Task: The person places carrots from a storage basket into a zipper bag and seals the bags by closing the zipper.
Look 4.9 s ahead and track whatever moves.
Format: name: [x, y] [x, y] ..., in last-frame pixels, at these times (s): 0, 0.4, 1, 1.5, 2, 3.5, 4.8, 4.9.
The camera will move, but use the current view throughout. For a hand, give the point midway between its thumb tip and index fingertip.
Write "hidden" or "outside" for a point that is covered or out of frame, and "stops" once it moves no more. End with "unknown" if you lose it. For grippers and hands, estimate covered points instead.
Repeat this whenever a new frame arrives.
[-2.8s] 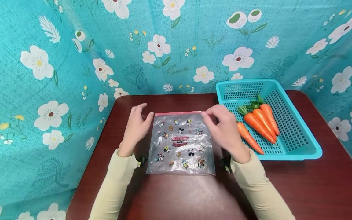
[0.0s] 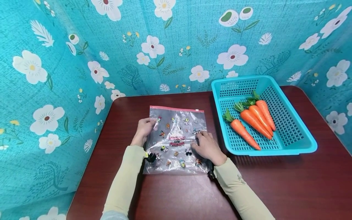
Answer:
clear cartoon-print zipper bag with red seal: [177, 140] [178, 140] [178, 134] [180, 139] [183, 145] [184, 153] [187, 154] [187, 154]
left hand: [159, 121] [162, 123] [162, 125] [169, 134] [174, 143] [186, 136] [189, 135] [185, 130]
right hand: [197, 141] [196, 141] [190, 131] [188, 126] [191, 122] [187, 126] [187, 131] [187, 132]

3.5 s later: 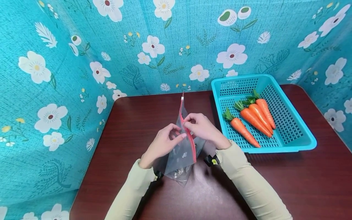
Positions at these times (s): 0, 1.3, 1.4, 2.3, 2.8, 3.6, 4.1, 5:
clear cartoon-print zipper bag with red seal: [183, 149] [187, 151] [187, 152] [194, 148] [198, 149] [202, 142] [203, 145] [204, 146]
left hand: [186, 134] [189, 133] [185, 128] [172, 127] [176, 129] [178, 134] [178, 134] [182, 132]
right hand: [186, 124] [187, 129] [187, 130] [205, 125] [209, 120] [214, 118] [218, 120] [220, 122]

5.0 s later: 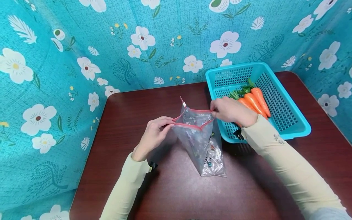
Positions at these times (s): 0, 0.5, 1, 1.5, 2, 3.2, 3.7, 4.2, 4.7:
orange carrot with green leaves: [237, 120] [237, 120] [237, 120] [237, 120] [236, 122] [235, 122] [236, 120] [235, 113] [234, 108]
right hand: [215, 114] [220, 108] [231, 94] [232, 107] [233, 112] [234, 115] [235, 114] [235, 106] [232, 97]

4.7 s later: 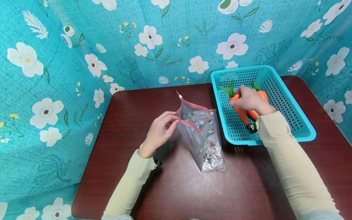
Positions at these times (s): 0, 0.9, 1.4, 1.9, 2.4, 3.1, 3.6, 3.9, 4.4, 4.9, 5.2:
orange carrot with green leaves: [240, 109] [235, 100] [231, 95] [224, 93] [212, 95] [203, 105] [200, 112] [199, 114] [198, 117] [193, 142] [193, 141]
right hand: [237, 98] [237, 85] [238, 79] [235, 76] [224, 82] [211, 90] [204, 97] [202, 101] [200, 105] [203, 105] [207, 109]

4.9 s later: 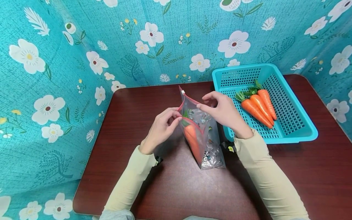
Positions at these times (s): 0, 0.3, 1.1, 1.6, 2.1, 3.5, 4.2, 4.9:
clear cartoon-print zipper bag with red seal: [201, 133] [201, 132] [198, 118] [198, 115] [199, 118] [191, 127] stops
orange carrot with green leaves: [193, 140] [193, 140] [208, 130] [213, 123] [213, 132] [200, 140] stops
left hand: [184, 119] [183, 119] [180, 115] [176, 116] [175, 115] [174, 114] [178, 115] [178, 117]
right hand: [203, 103] [207, 107] [210, 95] [212, 89] [214, 89] [213, 107] stops

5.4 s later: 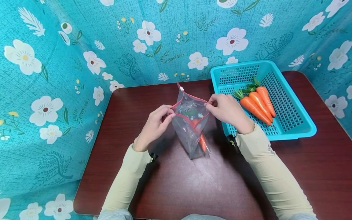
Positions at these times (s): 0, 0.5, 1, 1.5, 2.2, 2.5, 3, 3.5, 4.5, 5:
orange carrot with short green stems: [253, 109] [253, 109] [253, 109] [253, 109] [253, 109] [253, 109] [253, 109] [250, 109] [246, 113] [246, 116]
right hand: [211, 106] [212, 105] [227, 85] [241, 74] [247, 85] [247, 89] [249, 99] [248, 102] [244, 107] [243, 107]

